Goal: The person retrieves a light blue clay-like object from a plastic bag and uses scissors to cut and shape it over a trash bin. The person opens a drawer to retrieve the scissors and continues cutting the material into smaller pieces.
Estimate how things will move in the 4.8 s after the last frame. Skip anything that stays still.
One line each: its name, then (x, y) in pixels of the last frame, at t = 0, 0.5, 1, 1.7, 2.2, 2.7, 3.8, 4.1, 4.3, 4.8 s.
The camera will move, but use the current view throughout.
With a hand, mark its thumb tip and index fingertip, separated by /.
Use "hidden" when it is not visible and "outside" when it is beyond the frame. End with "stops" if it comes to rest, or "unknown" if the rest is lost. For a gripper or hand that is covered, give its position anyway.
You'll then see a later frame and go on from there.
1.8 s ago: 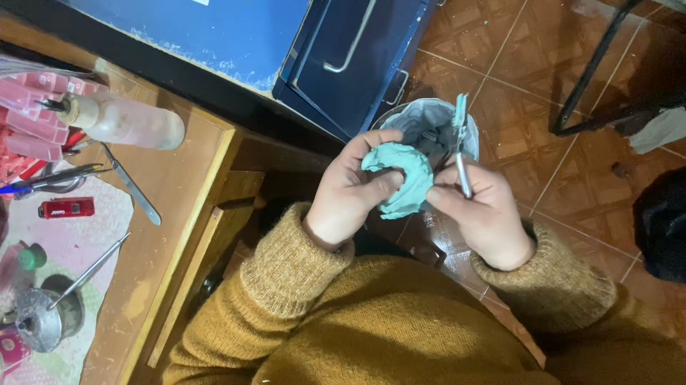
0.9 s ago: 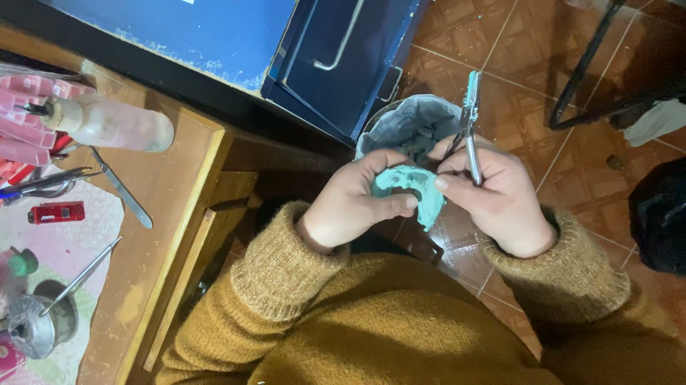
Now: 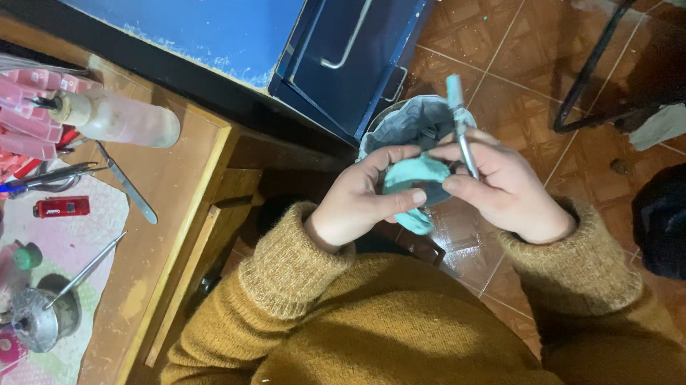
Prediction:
light blue horseshoe-shaped putty mold: (414, 176) (402, 198) (397, 193) (394, 194) (387, 208) (374, 212) (386, 175) (375, 172) stops
metal scissors: (462, 130) (461, 153) (428, 170) (427, 177) (428, 185) (430, 193) (434, 175) (431, 175) (424, 169) (415, 175)
left hand: (418, 200)/(420, 153) (400, 168)/(408, 155) (397, 161)/(411, 137) (392, 164)/(406, 148) (396, 178)/(408, 176) (385, 184)/(397, 177) (388, 188)/(392, 158) (387, 180)/(396, 153) (383, 174)/(387, 146) (365, 180)/(378, 153)
right hand: (445, 182)/(432, 153) (450, 185)/(432, 155) (436, 207)/(415, 160) (443, 210)/(427, 177) (451, 218)/(423, 173) (454, 221)/(436, 199) (452, 216)/(435, 174) (461, 210)/(438, 173) (458, 197)/(439, 171) (447, 201)/(442, 186)

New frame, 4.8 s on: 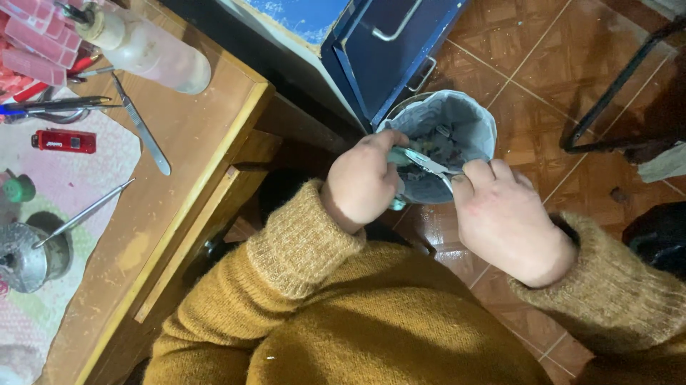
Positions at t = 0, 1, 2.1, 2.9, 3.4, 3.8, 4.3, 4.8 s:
light blue horseshoe-shaped putty mold: (398, 158) (415, 168) (424, 175) (418, 183) (404, 159) (404, 172) (405, 172) (405, 162)
metal scissors: (439, 171) (449, 182) (437, 175) (451, 195) (452, 186) (449, 196) (448, 205) (444, 184)
left hand: (388, 169)/(406, 143) (416, 160)/(425, 133) (417, 166)/(425, 138) (415, 189)/(433, 163) (411, 172)/(413, 134) (413, 186)/(419, 150) (415, 191)/(421, 145) (415, 174)/(405, 127)
right hand: (469, 203)/(465, 186) (450, 232)/(440, 167) (443, 216)/(433, 180) (460, 228)/(447, 174) (477, 224)/(445, 191) (462, 236)/(432, 189) (464, 238)/(435, 221) (464, 232)/(431, 184)

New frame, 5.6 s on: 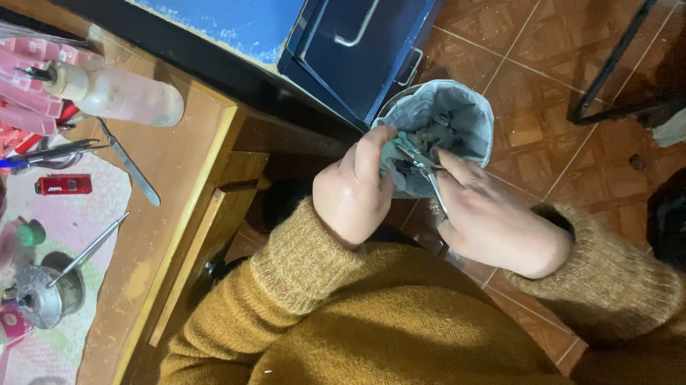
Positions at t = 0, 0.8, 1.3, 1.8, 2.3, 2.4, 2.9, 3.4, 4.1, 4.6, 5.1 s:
light blue horseshoe-shaped putty mold: (391, 153) (382, 159) (386, 169) (390, 178) (393, 183) (392, 184) (387, 163) (417, 157) (424, 174) (411, 181) (416, 160)
metal scissors: (424, 167) (431, 169) (433, 176) (433, 184) (433, 190) (432, 191) (444, 171) (466, 161) (511, 110) (489, 111) (473, 161)
left hand: (382, 168)/(388, 126) (383, 163)/(364, 124) (391, 177)/(378, 134) (395, 188)/(390, 140) (397, 194)/(399, 141) (397, 196)/(400, 144) (391, 173)/(384, 121) (421, 165)/(417, 129) (438, 230)/(434, 127) (423, 222)/(426, 135) (393, 182)/(411, 126)
right hand: (449, 215)/(441, 168) (466, 207)/(439, 163) (469, 212)/(438, 185) (467, 219)/(437, 190) (467, 221)/(438, 192) (465, 223)/(436, 195) (484, 203)/(457, 174) (508, 179)/(481, 139) (459, 156)/(459, 134) (459, 164)/(454, 136) (530, 186)/(500, 150)

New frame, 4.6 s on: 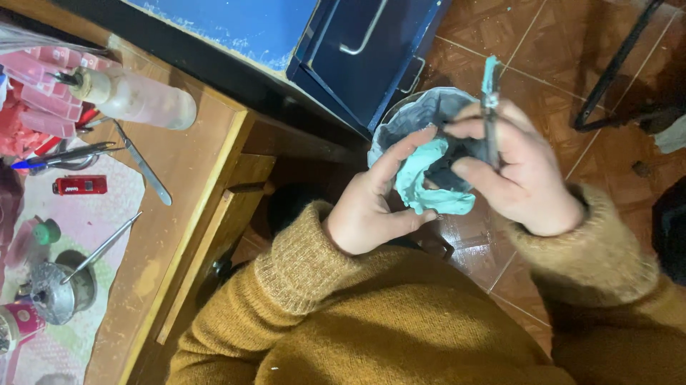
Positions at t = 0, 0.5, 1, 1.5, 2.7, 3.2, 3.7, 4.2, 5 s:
light blue horseshoe-shaped putty mold: (414, 180) (418, 158) (404, 155) (392, 166) (419, 209) (394, 172) (400, 189) (397, 179) (402, 177)
metal scissors: (490, 112) (476, 162) (452, 161) (470, 165) (477, 207) (472, 179) (449, 185) (452, 182) (489, 167)
left hand: (426, 220)/(428, 136) (396, 180)/(414, 122) (397, 187)/(400, 114) (394, 195)/(400, 122) (391, 201)/(454, 182) (404, 207)/(417, 130) (405, 225)/(436, 139) (403, 216)/(428, 132) (404, 214)/(425, 135)
right hand: (462, 165)/(456, 137) (532, 186)/(502, 151) (502, 182)/(500, 169) (524, 194)/(495, 160) (532, 229)/(472, 215) (514, 205)/(487, 185) (486, 191)/(466, 169) (497, 194)/(488, 179) (528, 158)/(506, 121)

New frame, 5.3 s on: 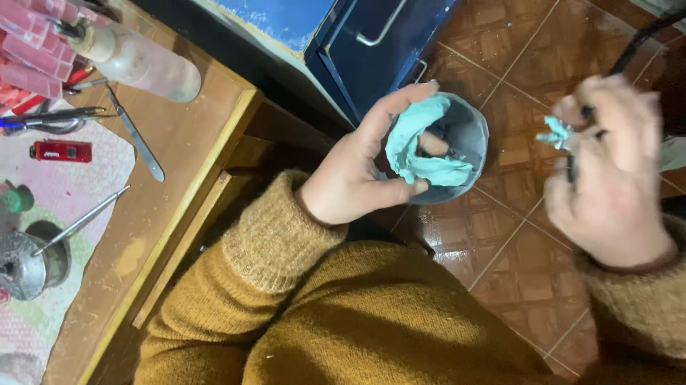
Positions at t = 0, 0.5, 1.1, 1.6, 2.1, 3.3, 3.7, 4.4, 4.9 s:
light blue horseshoe-shaped putty mold: (407, 150) (408, 154) (440, 176) (424, 150) (410, 142) (396, 130) (397, 130) (396, 136) (399, 145)
metal scissors: (567, 143) (517, 121) (484, 109) (491, 103) (454, 136) (437, 129) (440, 128) (456, 136) (451, 136)
left hand: (415, 191)/(429, 94) (440, 199)/(399, 107) (431, 184)/(424, 117) (423, 153)/(434, 104) (403, 138)/(410, 102) (394, 133)/(382, 81) (393, 137)/(394, 98) (397, 147)/(401, 113) (398, 156)/(404, 118)
right hand: (564, 156)/(561, 123) (459, 182)/(460, 140) (459, 154)/(444, 138) (458, 152)/(449, 126) (470, 186)/(441, 129) (450, 168)/(438, 132) (455, 166)/(439, 139) (482, 181)/(445, 131) (486, 180)/(472, 158)

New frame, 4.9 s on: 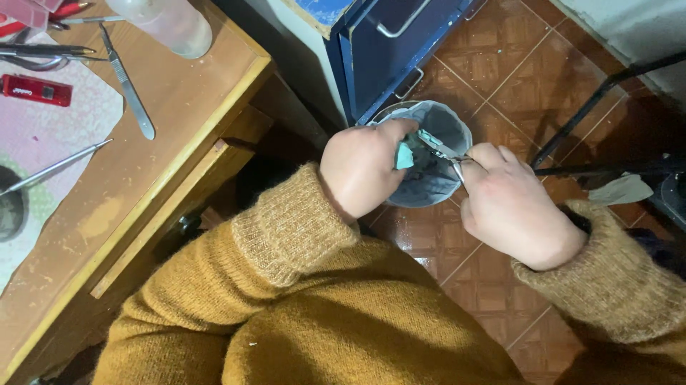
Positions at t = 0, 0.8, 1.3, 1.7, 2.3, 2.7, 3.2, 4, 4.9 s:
light blue horseshoe-shaped putty mold: (405, 152) (411, 161) (404, 174) (408, 158) (408, 154) (406, 127) (424, 154) (423, 189) (443, 170)
metal scissors: (449, 156) (459, 173) (438, 191) (441, 184) (442, 182) (464, 182) (472, 181) (453, 182) (518, 165)
left hand: (401, 163)/(415, 128) (402, 161)/(422, 125) (400, 163)/(423, 141) (396, 168)/(406, 147) (407, 161)/(411, 147) (413, 132)/(417, 130) (426, 148)/(431, 145) (431, 169)/(435, 179) (442, 155)/(439, 145)
right hand: (474, 201)/(464, 179) (507, 205)/(464, 162) (481, 216)/(449, 197) (479, 215)/(457, 193) (477, 213)/(464, 197) (500, 216)/(481, 179) (485, 227)/(470, 167) (456, 227)/(432, 172) (486, 196)/(495, 154)

